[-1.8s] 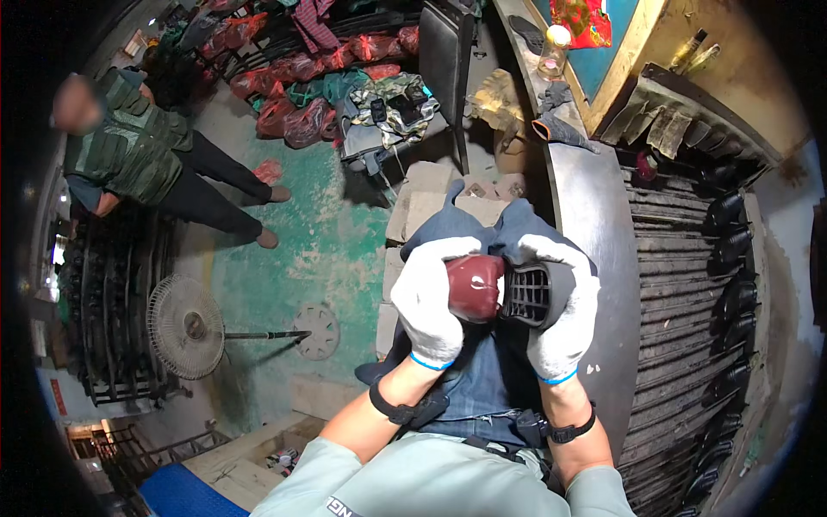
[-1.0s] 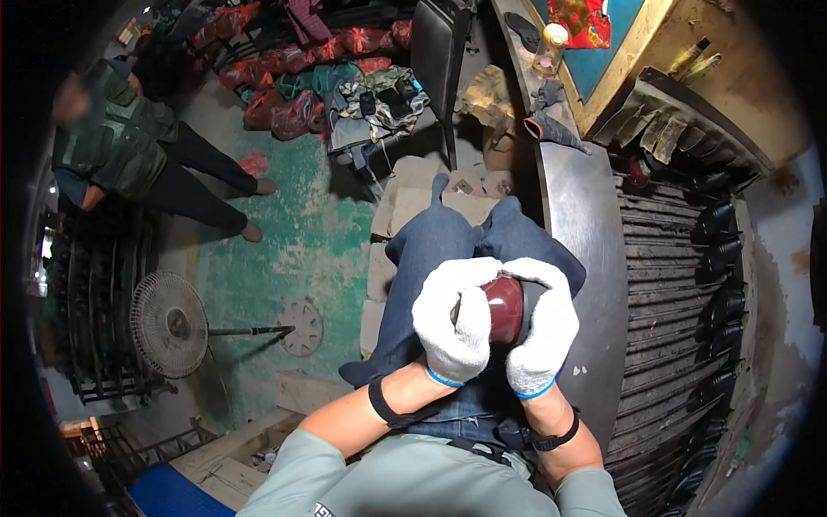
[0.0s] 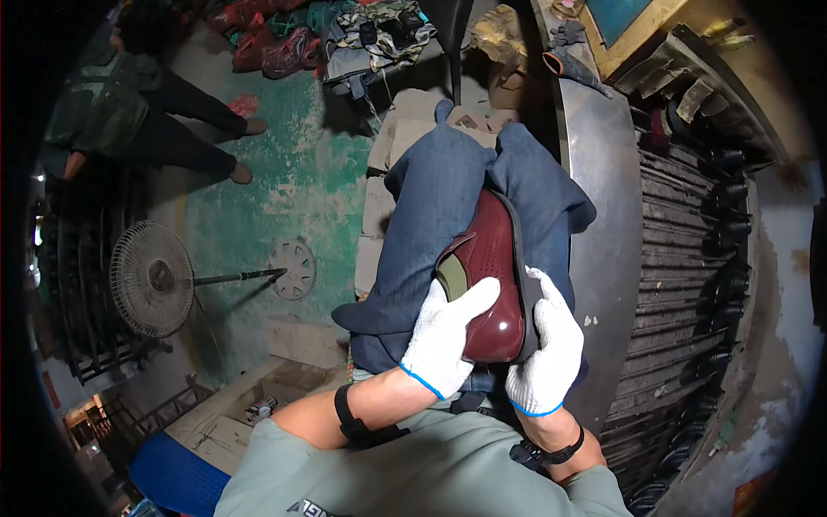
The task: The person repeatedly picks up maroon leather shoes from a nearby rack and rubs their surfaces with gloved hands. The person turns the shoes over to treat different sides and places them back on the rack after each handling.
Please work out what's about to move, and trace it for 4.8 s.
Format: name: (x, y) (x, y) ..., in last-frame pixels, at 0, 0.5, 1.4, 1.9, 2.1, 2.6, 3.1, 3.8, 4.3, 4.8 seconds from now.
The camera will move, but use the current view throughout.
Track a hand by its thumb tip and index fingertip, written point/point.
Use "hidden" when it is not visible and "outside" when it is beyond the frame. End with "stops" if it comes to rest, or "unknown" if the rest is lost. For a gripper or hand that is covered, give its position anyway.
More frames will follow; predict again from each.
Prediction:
maroon leather shoe: (488, 278) (488, 267) (547, 227) (557, 230) (558, 229) (546, 218) (500, 261) (489, 258) (484, 257) (487, 242)
black rubber sole: (525, 278) (520, 265) (596, 247) (597, 244) (601, 243) (592, 245) (534, 263) (523, 263) (517, 267) (527, 212)
left hand: (492, 286)/(485, 261) (489, 279)/(483, 255) (576, 267)/(572, 218) (586, 253)/(585, 214) (578, 261)/(578, 215) (569, 276)/(576, 227) (490, 264)/(465, 240) (499, 284)/(478, 248) (481, 322)/(462, 258) (494, 322)/(455, 252)
right hand: (546, 304)/(531, 273) (540, 298)/(533, 263) (639, 245)/(576, 211) (651, 245)/(587, 210) (639, 250)/(596, 215) (626, 235)/(575, 219) (563, 301)/(552, 251) (539, 295)/(536, 260) (548, 232)/(539, 205) (503, 215)/(530, 175)

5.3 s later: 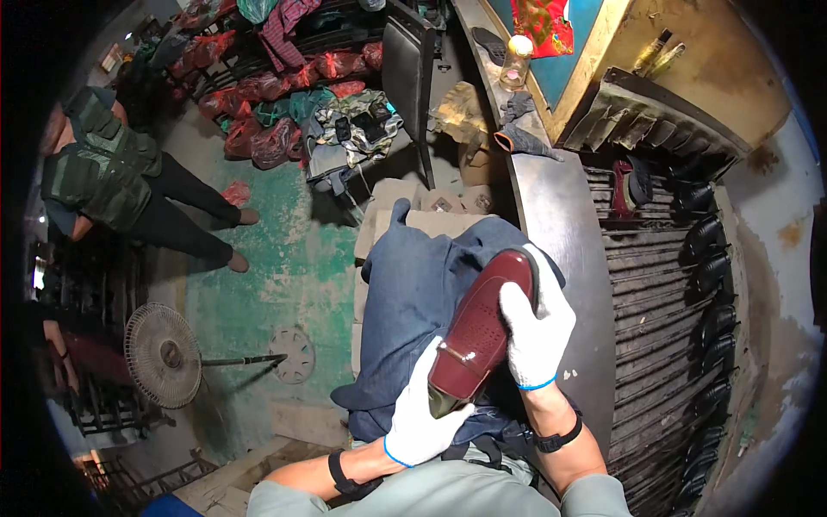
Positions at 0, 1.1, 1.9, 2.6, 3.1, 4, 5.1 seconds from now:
maroon leather shoe: (481, 328) (501, 354) (494, 352) (499, 345) (471, 316) (491, 307) (655, 327)
black rubber sole: (508, 355) (470, 368) (461, 370) (463, 373) (428, 314) hidden (634, 334)
black rubber sole: (640, 182) (640, 182) (640, 182) (640, 182) (640, 182) (640, 182) (613, 174)
left hand: (472, 408)/(435, 343) (434, 272)/(461, 247) (441, 261)/(458, 250) (441, 251)/(457, 252) (458, 298)/(455, 278) (465, 264)/(454, 218) (491, 246)/(507, 249)
right hand: (501, 293)/(530, 250) (534, 362)/(475, 348) (523, 337)/(474, 337) (523, 316)/(472, 325) (470, 352)/(482, 315) (490, 364)/(524, 304) (605, 228)/(615, 215)

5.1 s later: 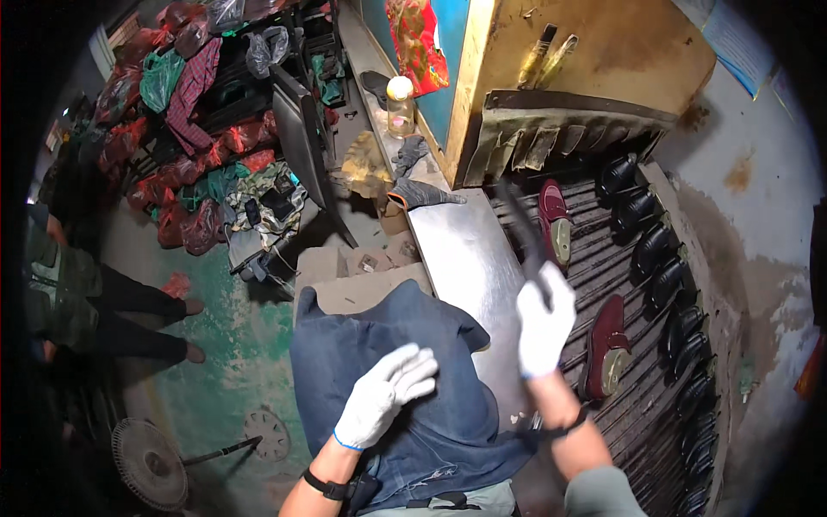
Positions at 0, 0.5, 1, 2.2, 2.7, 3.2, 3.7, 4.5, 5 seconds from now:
maroon perforated leather shoe: (556, 222) (565, 220) (543, 317) (393, 406) (385, 410) (377, 401) (353, 403) (360, 396) (402, 396)
black rubber sole: (526, 239) (382, 411) (383, 418) (323, 420) (319, 412) (314, 395) (339, 405) (390, 421) (424, 413)
left hand: (385, 376)/(416, 351) (364, 409)/(372, 363) (342, 366)/(366, 330) (316, 364)/(357, 317) (357, 390)/(357, 322) (361, 373)/(337, 318) (302, 345)/(306, 323) (291, 397)/(332, 357) (365, 388)/(380, 364)
right hand: (527, 292)/(538, 273) (557, 249)/(583, 235) (564, 346)/(516, 323) (410, 475)/(437, 409) (405, 473)/(431, 406) (396, 464)/(421, 399) (422, 439)/(414, 401) (428, 412)/(414, 353) (456, 392)/(426, 356)

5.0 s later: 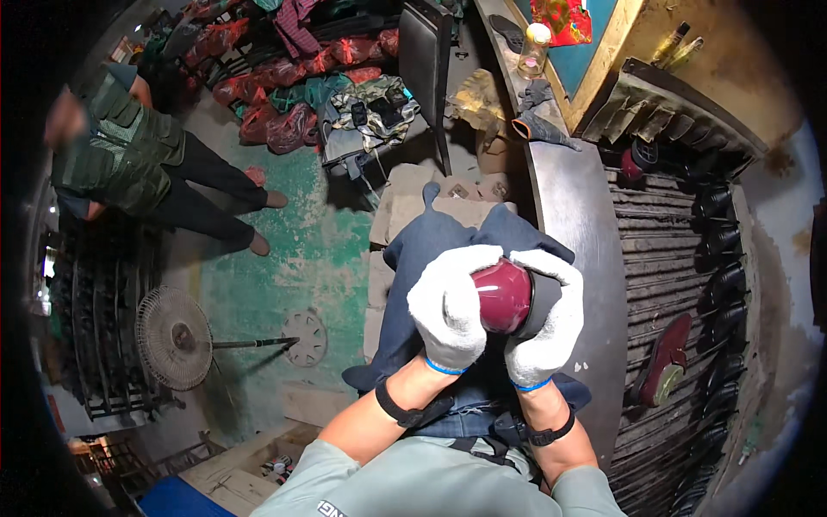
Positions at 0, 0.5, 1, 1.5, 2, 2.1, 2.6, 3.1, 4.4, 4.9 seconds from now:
maroon perforated leather shoe: (501, 296) (507, 318) (467, 347) (467, 333) (462, 338) (460, 334) (518, 286) (514, 327) (509, 250) (537, 243)
black rubber sole: (540, 304) (540, 324) (498, 339) (500, 324) (496, 350) (493, 347) (487, 269) (487, 347) (476, 252) (493, 245)
left hand: (468, 275)/(487, 257) (483, 310)/(495, 291) (470, 347)/(461, 327) (473, 344)/(478, 327) (461, 385)/(456, 346) (462, 383)/(454, 344) (491, 376)/(493, 307) (474, 236)/(486, 202) (471, 283)/(493, 273) (511, 316)/(472, 251)
right hand: (564, 301)/(534, 264) (545, 323)/(529, 282) (507, 369)/(507, 335) (510, 362)/(506, 334) (543, 276)/(498, 256) (527, 275)/(496, 254) (520, 332)/(517, 290) (534, 341)/(492, 324) (507, 266)/(508, 247) (531, 245)/(518, 236)

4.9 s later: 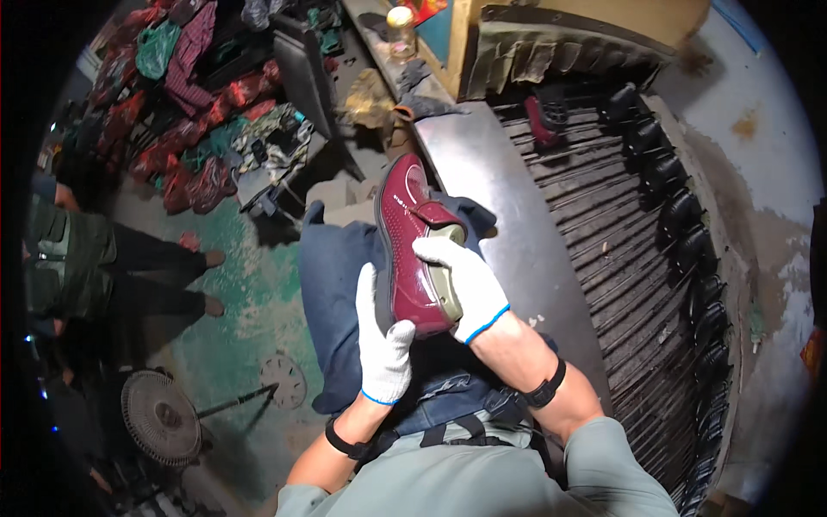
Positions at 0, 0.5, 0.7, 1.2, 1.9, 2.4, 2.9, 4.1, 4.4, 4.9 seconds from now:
maroon perforated leather shoe: (420, 246) (601, 231) (615, 244) (621, 237) stops
black rubber sole: (384, 258) (584, 243) (598, 257) hidden hidden hidden hidden (588, 268) stops
maroon perforated leather shoe: (539, 123) (539, 123) (539, 123) (539, 123) (545, 121) (563, 143) (522, 200) (420, 274) (413, 274) (406, 257)
black rubber sole: (553, 110) (553, 110) (553, 110) (560, 100) (392, 265) (384, 263) (370, 251) (339, 258) (332, 248) (335, 239)
left hand: (412, 328)/(372, 267) (413, 320)/(397, 275) (399, 302)/(401, 300) (373, 280)/(403, 291) (376, 273)/(384, 252) (354, 224)/(372, 206) (324, 190)/(371, 166) (330, 204)/(375, 172) (363, 236)/(375, 177) (371, 216)/(367, 172)
right hand: (421, 246)/(412, 238) (596, 232)/(599, 226) (614, 248)/(622, 243) (546, 127)/(569, 105) (539, 140)/(573, 130) (584, 157)/(566, 157) (523, 264)/(507, 218) (428, 357)/(448, 268) (423, 350)/(445, 267) (417, 341)/(437, 259)

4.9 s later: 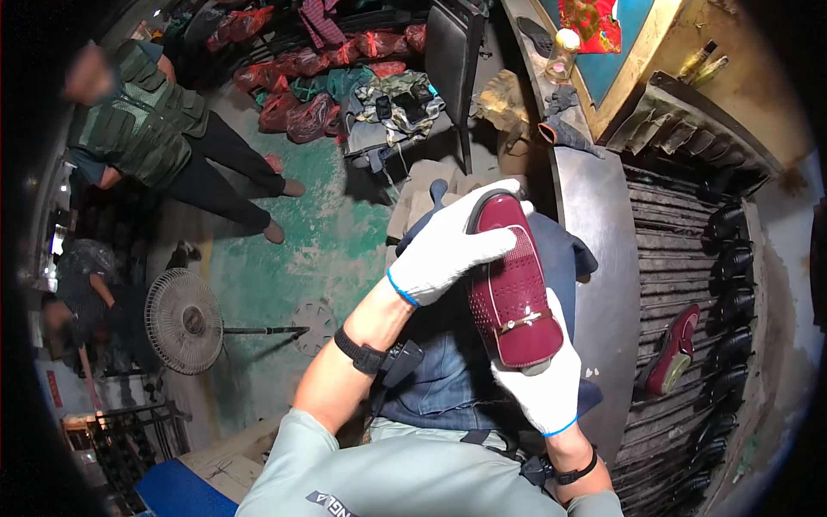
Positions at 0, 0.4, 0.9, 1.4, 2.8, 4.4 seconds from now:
maroon perforated leather shoe: (513, 282) (508, 277) (498, 275) (491, 222) (511, 279) (510, 331)
black rubber sole: (472, 246) (467, 238) (517, 257) (558, 273) (555, 287) (536, 323)
left hand: (515, 239)/(513, 188) (510, 228)/(506, 194) (484, 214)/(479, 187) (432, 236)/(452, 224) (489, 248)/(504, 241) (505, 336)/(509, 322)
right hand: (493, 364)/(542, 296) (492, 354)/(542, 286) (521, 347)/(542, 281) (614, 309)/(584, 272) (587, 276)/(553, 253) (554, 338)/(538, 328)

